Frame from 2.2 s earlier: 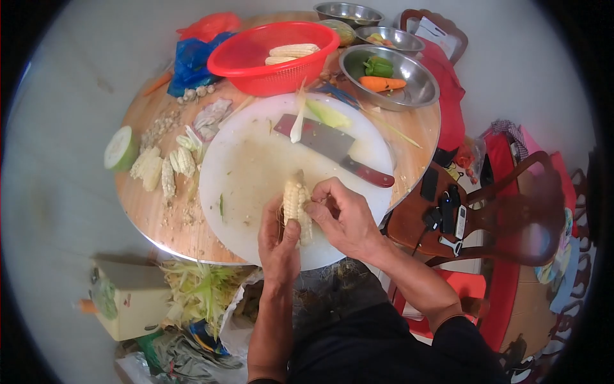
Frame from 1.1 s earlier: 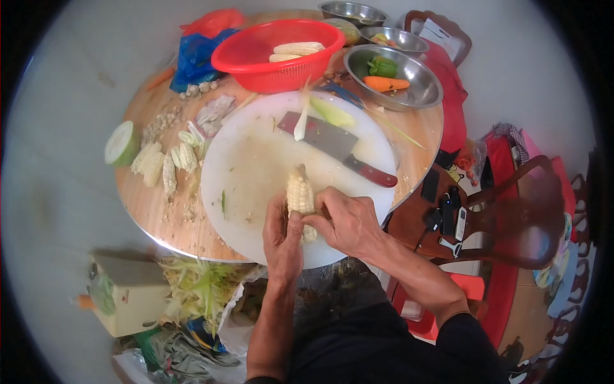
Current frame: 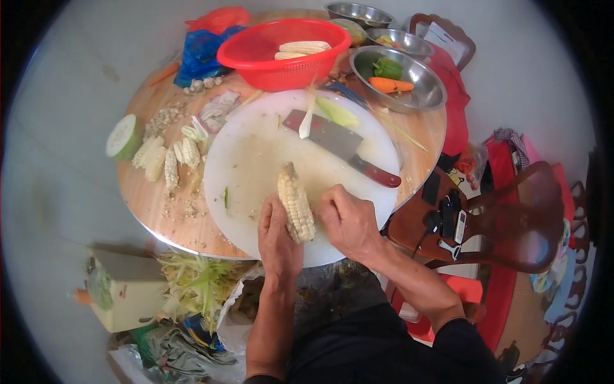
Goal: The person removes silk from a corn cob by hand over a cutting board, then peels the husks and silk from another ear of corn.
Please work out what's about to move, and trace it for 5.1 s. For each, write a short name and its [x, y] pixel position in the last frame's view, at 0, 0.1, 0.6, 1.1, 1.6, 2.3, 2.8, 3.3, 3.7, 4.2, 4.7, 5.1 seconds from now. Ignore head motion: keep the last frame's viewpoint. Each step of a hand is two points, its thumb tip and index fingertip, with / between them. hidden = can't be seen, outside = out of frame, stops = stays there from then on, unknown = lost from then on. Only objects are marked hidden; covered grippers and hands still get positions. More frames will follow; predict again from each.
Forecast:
small husked white corn cob: [296, 204] [301, 204] [300, 211] [306, 198] [311, 192] [319, 187] [301, 199] [303, 202] stops
left hand: [277, 201]/[290, 188] [282, 203]/[291, 189] [276, 201]/[294, 192] [276, 195]/[295, 181] [298, 197]/[296, 199] [310, 216]/[315, 208] [294, 202]/[295, 179] [297, 208]/[292, 173] [306, 211]/[294, 175] [289, 205]/[287, 176] [297, 209]/[287, 175] [300, 212]/[290, 178]
right hand: [320, 202]/[328, 203] [314, 206]/[322, 207] [316, 192]/[319, 198] [319, 221]/[329, 181] [323, 222]/[331, 177] [326, 217]/[347, 172] [326, 222]/[337, 179] [335, 209]/[338, 180] [324, 209]/[325, 203] [323, 203]/[326, 200] [316, 205]/[322, 196] [320, 202]/[323, 193]

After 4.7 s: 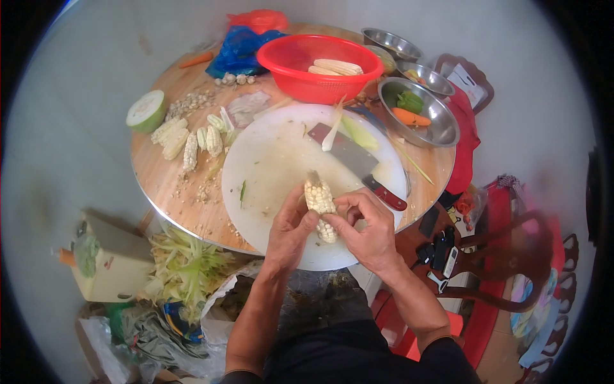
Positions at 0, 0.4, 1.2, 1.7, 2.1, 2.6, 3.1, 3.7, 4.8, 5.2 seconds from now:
small husked white corn cob: [320, 206] [322, 209] [313, 214] [316, 216] [309, 210] [304, 205] [301, 202] [321, 193] [338, 185] [330, 179]
left hand: [316, 212]/[309, 180] [320, 214]/[312, 183] [297, 202]/[316, 190] [299, 201]/[318, 192] [291, 198]/[311, 190] [287, 198]/[305, 188] [279, 191]/[298, 181] [301, 180]/[324, 164] [328, 175]/[338, 164] [322, 169]/[332, 159]
right hand: [335, 211]/[341, 204] [339, 209]/[342, 201] [334, 209]/[342, 209] [332, 213]/[333, 211] [333, 229]/[339, 228] [322, 253]/[327, 250] [340, 236]/[337, 243] [339, 231]/[343, 228] [352, 161]/[360, 164] [343, 193]/[354, 193]

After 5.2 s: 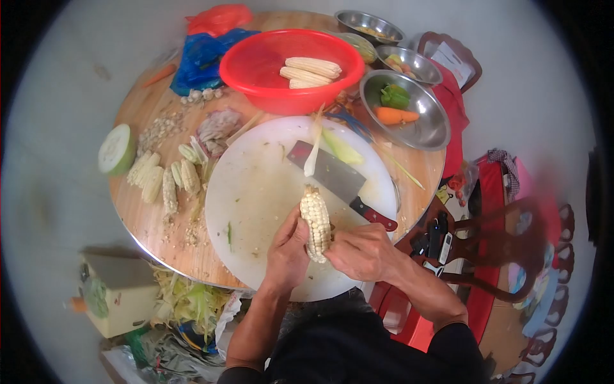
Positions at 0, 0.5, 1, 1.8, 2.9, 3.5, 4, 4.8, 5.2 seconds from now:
small husked white corn cob: [316, 225] [315, 223] [321, 223] [324, 224] [329, 240] [300, 243] [304, 243] [300, 247] [301, 251]
cleaver with red handle: [341, 179] [341, 179] [341, 179] [341, 179] [342, 181] [347, 185] [317, 211] [339, 186] [342, 202]
left hand: [306, 220]/[315, 199] [301, 217]/[313, 199] [303, 216]/[316, 200] [303, 216]/[321, 202] [313, 226]/[337, 217] [308, 256]/[298, 231] [309, 249]/[298, 235] [308, 258]/[295, 238] [300, 270]/[297, 233]
right hand: [330, 246]/[341, 246] [333, 221]/[343, 220] [341, 234]/[346, 238] [350, 244]/[357, 243] [366, 222]/[374, 215] [370, 218]/[375, 204] [350, 240]/[357, 234] [358, 221]/[367, 224] [360, 215]/[368, 215]

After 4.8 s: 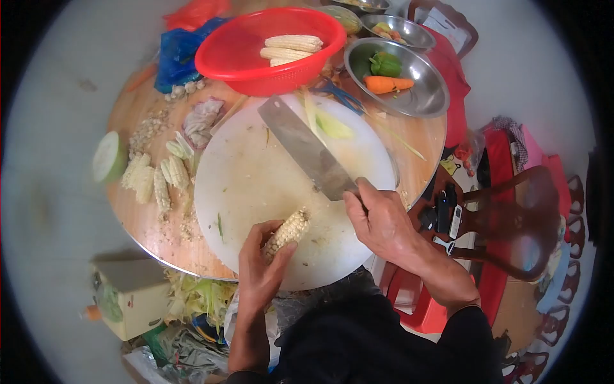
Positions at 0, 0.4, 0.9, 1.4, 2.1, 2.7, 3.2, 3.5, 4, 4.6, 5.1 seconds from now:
small husked white corn cob: [287, 234] [286, 236] [302, 248] [282, 227] [325, 209] [331, 210] [325, 225] [327, 225] [208, 191] [148, 187] [148, 187]
cleaver with red handle: [319, 164] [327, 182] [278, 192] [278, 192] [278, 192] [278, 192] [278, 192] [278, 192] [278, 192] [278, 192] [308, 200]
left hand: [295, 246]/[281, 225] [282, 261]/[280, 220] [274, 250]/[307, 232] [264, 228]/[293, 214] [295, 230]/[303, 212] [307, 237]/[309, 221] [298, 223]/[297, 228] [262, 219]/[262, 226] [200, 224]/[192, 207] [134, 226]/[128, 224] [256, 312]/[256, 307]
right hand: [346, 201]/[357, 203] [351, 194]/[361, 193] [323, 235]/[307, 208] [334, 254]/[335, 246] [325, 199]/[317, 192] [340, 211]/[321, 171] [336, 225]/[319, 178] [334, 228]/[315, 181] [289, 212]/[283, 170] [361, 201]/[362, 180] [358, 202]/[357, 183]

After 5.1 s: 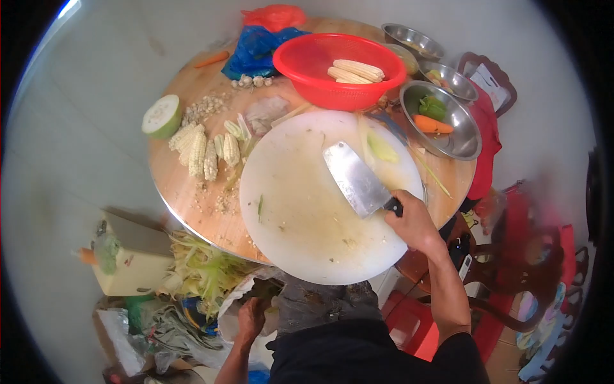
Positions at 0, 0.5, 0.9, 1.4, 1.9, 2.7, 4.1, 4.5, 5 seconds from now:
cleaver with red handle: [364, 187] [363, 206] [358, 194] [355, 174] [358, 170] [366, 177] [380, 178] stops
ear of corn in green husk: hidden hidden hidden hidden hidden hidden [269, 240] [327, 182] [316, 166]
left hand: [259, 304]/[260, 300] [263, 303]/[258, 302] [271, 305]/[267, 304] [261, 296]/[257, 295] [265, 288]/[260, 287] [267, 286]/[262, 284] [212, 184]/[225, 177] [310, 163]/[331, 155] [312, 153]/[318, 147]
right hand: [392, 214]/[393, 198] [399, 218]/[399, 210] [397, 214]/[402, 202] [395, 214]/[400, 201] [388, 212]/[397, 203] [390, 215]/[399, 205] [294, 292]/[287, 244] [345, 219]/[337, 205] [330, 186]/[335, 173]

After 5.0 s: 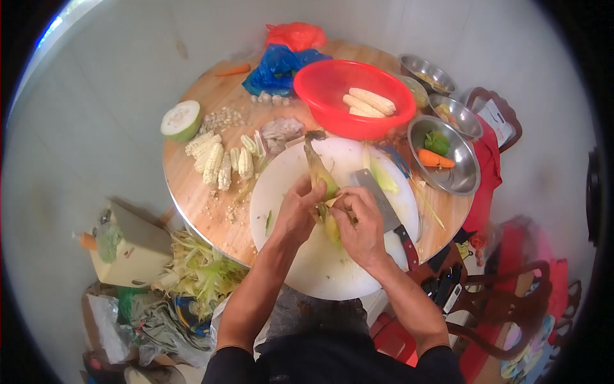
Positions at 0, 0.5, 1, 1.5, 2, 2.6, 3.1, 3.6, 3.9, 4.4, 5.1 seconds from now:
ear of corn in green husk: [324, 192] [294, 182] [329, 194] [329, 193] [310, 187] [340, 198] [334, 198] [298, 182] [327, 191] [349, 199] [344, 193]
left hand: [323, 180]/[328, 175] [267, 156]/[286, 153] [317, 179]/[332, 172] [326, 187]/[332, 173] [307, 174]/[308, 162] [344, 205]/[342, 173] [335, 200]/[336, 175] [293, 171]/[300, 161] [329, 195]/[330, 174] [361, 220]/[353, 183] [349, 205]/[347, 179]
right hand: [336, 211]/[341, 201] [350, 249]/[352, 246] [347, 187]/[351, 175] [363, 183]/[360, 183] [364, 226]/[357, 228] [357, 189]/[358, 178] [369, 181]/[362, 182] [371, 245]/[365, 252] [367, 229]/[362, 224] [367, 191]/[368, 186] [375, 191]/[367, 186]

